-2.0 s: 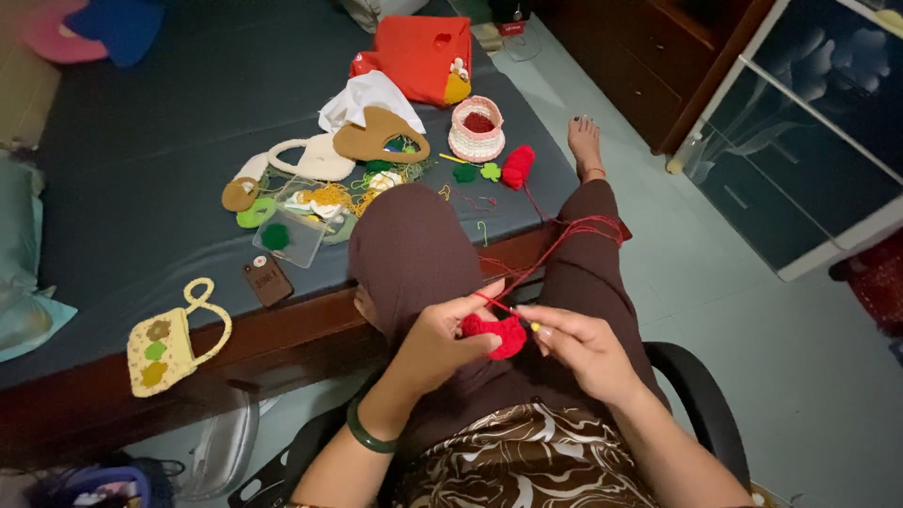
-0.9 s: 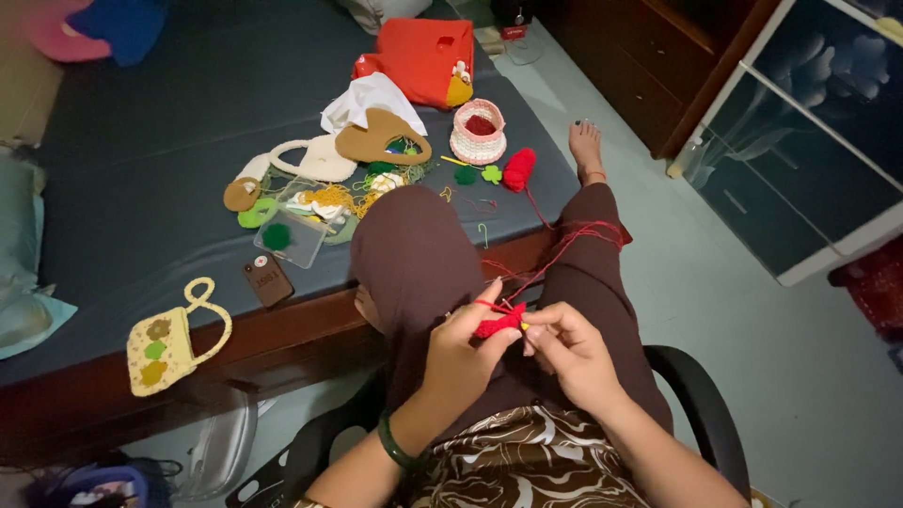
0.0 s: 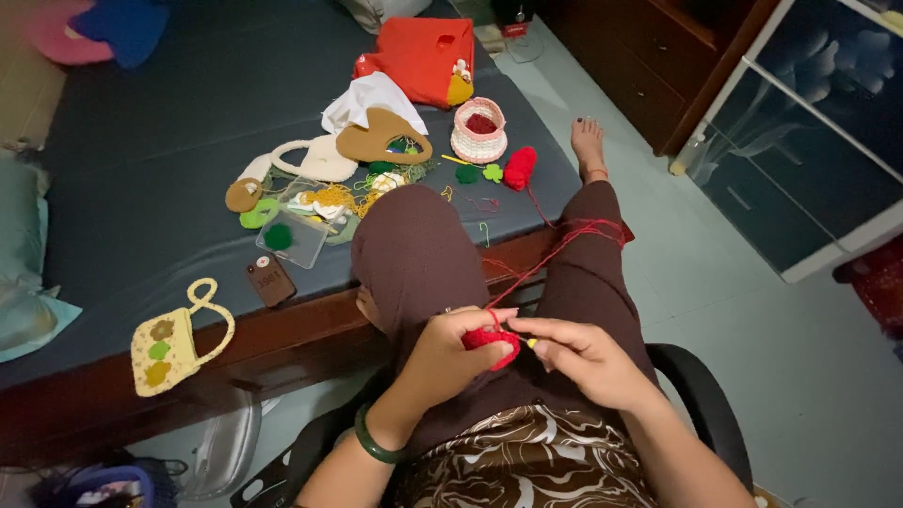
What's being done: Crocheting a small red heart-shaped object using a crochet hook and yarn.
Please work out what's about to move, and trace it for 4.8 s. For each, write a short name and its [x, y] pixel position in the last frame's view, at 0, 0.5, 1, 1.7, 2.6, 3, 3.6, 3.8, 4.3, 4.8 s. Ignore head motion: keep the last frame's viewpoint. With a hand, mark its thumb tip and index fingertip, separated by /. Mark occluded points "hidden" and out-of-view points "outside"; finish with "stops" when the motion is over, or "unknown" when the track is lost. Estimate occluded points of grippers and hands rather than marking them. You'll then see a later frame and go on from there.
small red crochet piece: [492, 344] [498, 330] [491, 347] [487, 356] [496, 356] [491, 363] [490, 368] [493, 368] [504, 328] [500, 363]
left hand: [507, 351]/[515, 321] [518, 331]/[513, 324] [503, 349]/[512, 306] [490, 355]/[516, 316] [506, 344]/[517, 302] [501, 344]/[517, 308] [500, 355]/[520, 318] [499, 357]/[522, 319] [493, 343]/[505, 345] [494, 357]/[512, 305]
right hand: [540, 345]/[513, 325] [533, 334]/[512, 310] [536, 335]/[528, 326] [535, 343]/[515, 323] [538, 343]/[520, 319] [543, 344]/[530, 337] [547, 347]/[534, 347] [550, 350]/[535, 349] [535, 343]/[509, 323] [545, 350]/[519, 340]

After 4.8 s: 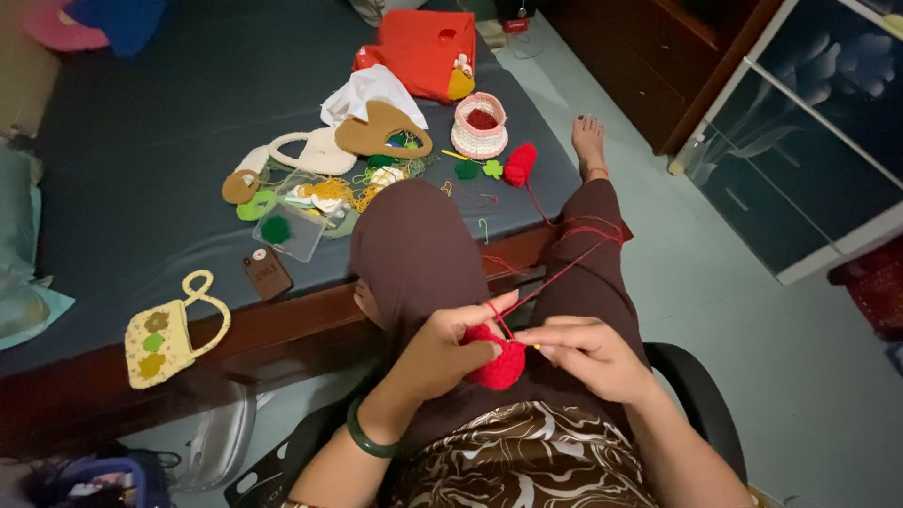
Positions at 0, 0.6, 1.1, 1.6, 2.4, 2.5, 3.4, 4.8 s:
small red crochet piece: [498, 360] [496, 367] [497, 327] [475, 324] [493, 343] [493, 334] [498, 321] [493, 303]
yellow-handled crochet hook: [535, 346] [521, 354] [522, 322] [542, 326] [531, 341] [534, 335] [546, 320] [534, 308]
left hand: [492, 354]/[511, 302] [496, 360]/[522, 322] [506, 333]/[507, 280] [487, 332]/[497, 283] [509, 353]/[519, 312] [509, 349]/[519, 303] [489, 331]/[495, 277] [476, 303]/[479, 257]
right hand: [543, 347]/[518, 337] [564, 355]/[520, 356] [527, 329]/[510, 312] [543, 334]/[510, 317] [533, 345]/[506, 326] [540, 341]/[514, 318] [554, 327]/[532, 302] [542, 311]/[523, 285]

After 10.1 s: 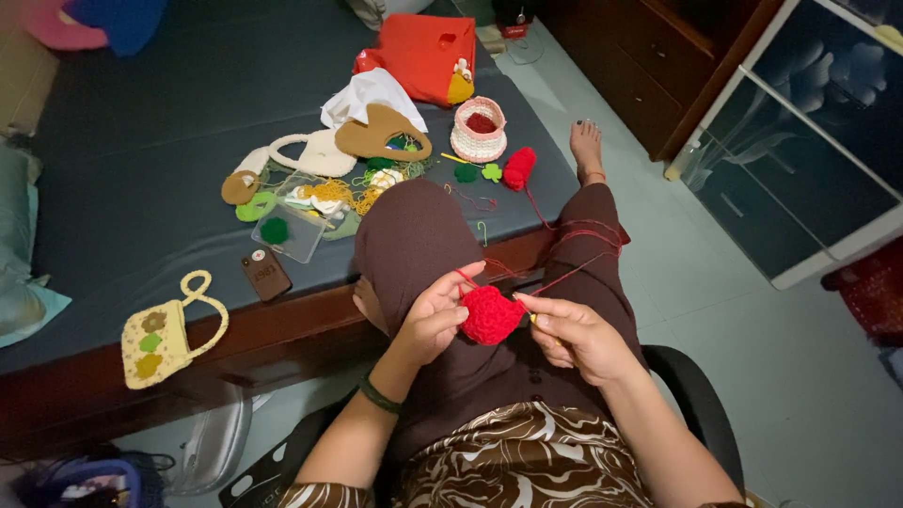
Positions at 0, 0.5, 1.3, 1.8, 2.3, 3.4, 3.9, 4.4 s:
small red crochet piece: [490, 315] [488, 314] [496, 294] [498, 298] [496, 296] [497, 307] [495, 313] [499, 321]
left hand: [467, 311]/[479, 266] [472, 320]/[478, 265] [494, 313]/[497, 252] [492, 315]/[488, 249] [490, 315]/[483, 247] [501, 325]/[485, 253] [509, 338]/[491, 257] [505, 340]/[498, 261]
right hand: [541, 322]/[522, 294] [540, 321]/[520, 294] [551, 314]/[534, 283] [553, 317]/[536, 285] [553, 315]/[537, 283] [554, 324]/[535, 293] [554, 330]/[533, 303] [554, 334]/[532, 309]

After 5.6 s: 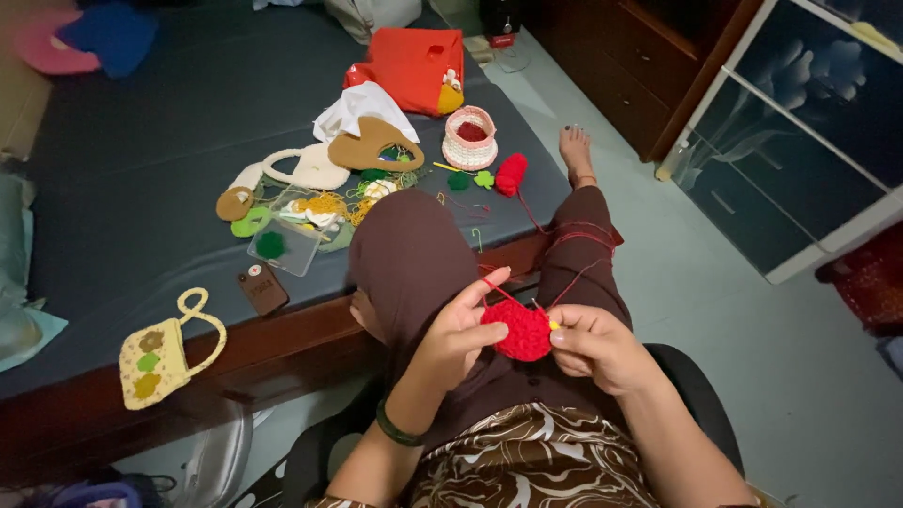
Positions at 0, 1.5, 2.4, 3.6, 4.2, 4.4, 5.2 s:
left hand: [508, 333]/[504, 273] [493, 310]/[494, 269] [500, 327]/[498, 264] [492, 331]/[487, 265] [492, 325]/[489, 263] [490, 324]/[488, 263] [485, 317]/[484, 265]

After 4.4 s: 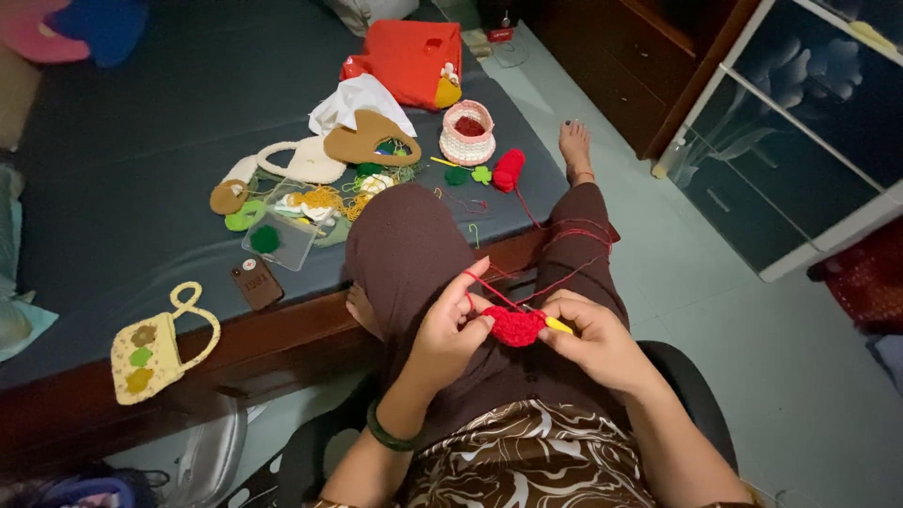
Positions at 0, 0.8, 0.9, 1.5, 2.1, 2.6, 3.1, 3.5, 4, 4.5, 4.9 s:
left hand: [489, 321]/[487, 260] [483, 314]/[482, 262] [484, 315]/[484, 262] [486, 315]/[485, 264] [501, 338]/[491, 264] [495, 337]/[489, 264] [495, 341]/[493, 265] [490, 343]/[494, 268] [481, 334]/[489, 263] [485, 332]/[486, 264] [488, 327]/[487, 267]
right hand: [539, 333]/[538, 334] [539, 339]/[540, 345] [541, 337]/[541, 343] [537, 337]/[527, 332] [533, 330]/[522, 322] [536, 329]/[524, 317] [538, 323]/[531, 316] [540, 318]/[533, 309] [537, 326]/[538, 323] stops

